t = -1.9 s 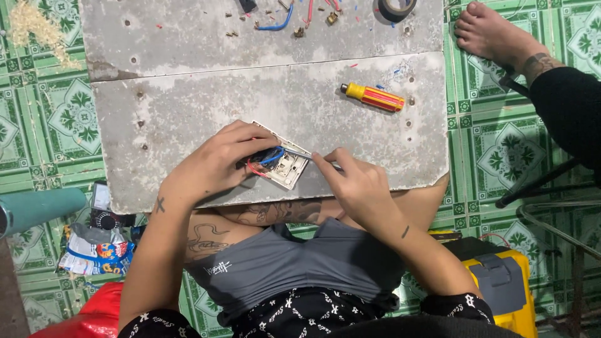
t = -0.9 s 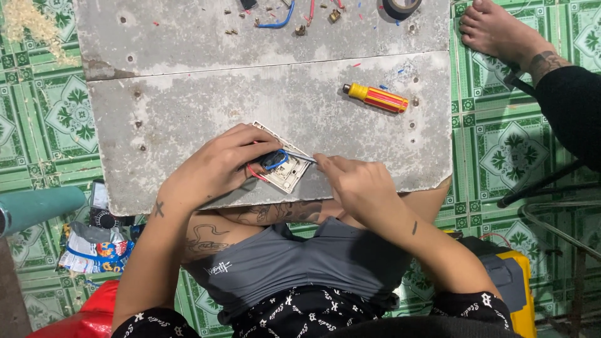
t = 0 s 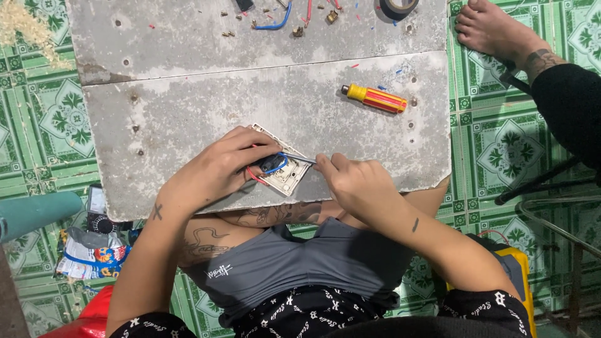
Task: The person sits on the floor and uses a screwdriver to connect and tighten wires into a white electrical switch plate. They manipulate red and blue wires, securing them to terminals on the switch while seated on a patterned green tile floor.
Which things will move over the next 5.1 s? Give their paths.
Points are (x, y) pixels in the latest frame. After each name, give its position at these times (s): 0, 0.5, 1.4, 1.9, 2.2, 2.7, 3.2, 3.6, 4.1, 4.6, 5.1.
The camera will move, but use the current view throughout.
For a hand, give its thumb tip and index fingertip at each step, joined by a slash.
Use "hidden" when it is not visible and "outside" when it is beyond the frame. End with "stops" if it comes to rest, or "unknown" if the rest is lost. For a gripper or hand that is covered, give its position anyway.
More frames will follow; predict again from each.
metal screwdriver shaft: (321, 164) (321, 166) (320, 160) (319, 153) (320, 153) (326, 158) (325, 156) (325, 156) (325, 156) (335, 153) (352, 166)
right hand: (327, 169)/(323, 157) (317, 178)/(317, 158) (319, 166)/(318, 161) (325, 158)/(305, 145) (331, 156)/(310, 142) (333, 161)/(330, 159) (333, 157)/(329, 153) (329, 160)/(330, 157) (319, 151)/(328, 171) (330, 153)/(330, 157) (350, 165)/(344, 162)

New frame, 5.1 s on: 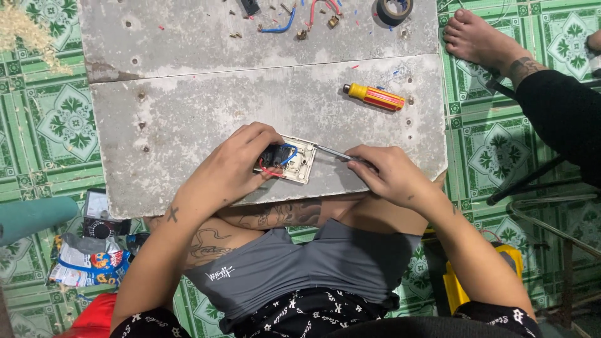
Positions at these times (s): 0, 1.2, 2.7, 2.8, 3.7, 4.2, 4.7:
white switch plate with wires: (280, 156) (280, 155) (275, 158) (275, 158) (268, 129) (264, 125) (248, 124)
metal screwdriver shaft: (353, 161) (349, 133) (343, 128) hidden hidden hidden hidden
short blue wire: (286, 28) (286, 28) (286, 28) (286, 28) (288, 48) (278, 64) (255, 96)
left hand: (275, 173)/(283, 142) (278, 174)/(275, 165) (272, 168)/(271, 163) (271, 169)/(271, 162) (261, 141)/(265, 115) (264, 137)/(264, 109) (214, 122)/(218, 98)
right hand: (352, 160)/(345, 158) (355, 133)/(350, 127) (301, 160)/(284, 136) (317, 143)/(295, 120) (284, 50)/(288, 46) (278, 66)/(274, 62) (255, 95)/(249, 94)

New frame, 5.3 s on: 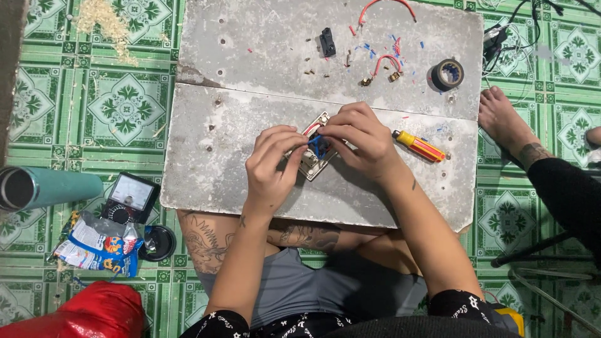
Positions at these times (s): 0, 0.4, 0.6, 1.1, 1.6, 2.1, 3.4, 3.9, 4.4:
short blue wire: (325, 137) (353, 117) (345, 122) (340, 139) (326, 140) (322, 145) (330, 150) stops
left hand: (307, 144)/(308, 139) (307, 144)/(307, 133) (314, 150)/(314, 135) (312, 148)/(313, 142) (313, 149)/(311, 138) (310, 148)/(310, 146) (318, 154)/(317, 142) (315, 155)/(317, 153) (314, 155)/(314, 155)
right hand: (326, 131)/(321, 132) (345, 116)/(349, 114) (337, 123)/(343, 120) (329, 139)/(336, 135) (329, 128)/(329, 133) (322, 137)/(323, 140) (323, 150)/(325, 148) (324, 147)/(326, 147) (322, 151)/(325, 151)

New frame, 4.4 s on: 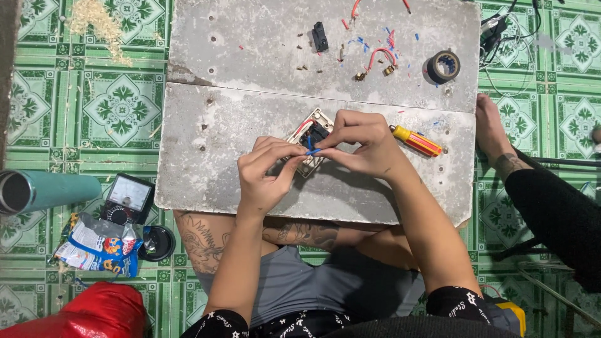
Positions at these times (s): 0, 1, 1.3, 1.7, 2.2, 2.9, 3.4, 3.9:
short blue wire: (318, 150) (317, 149) (317, 148) (317, 149) (318, 152) (318, 149) (317, 152) (323, 166)
left hand: (305, 153)/(305, 153) (301, 149)/(304, 150) (294, 147)/(298, 149) (304, 157)/(304, 154) (303, 159)/(302, 159) (304, 155)/(303, 152) (304, 152)/(303, 155) (314, 162)/(315, 166)
right hand: (314, 149)/(316, 148) (312, 146)/(313, 145) (314, 142)/(314, 144) (315, 141)/(316, 144) (315, 145)/(317, 147) (316, 143)/(316, 145) (314, 150)/(312, 153) (325, 167)/(321, 179)

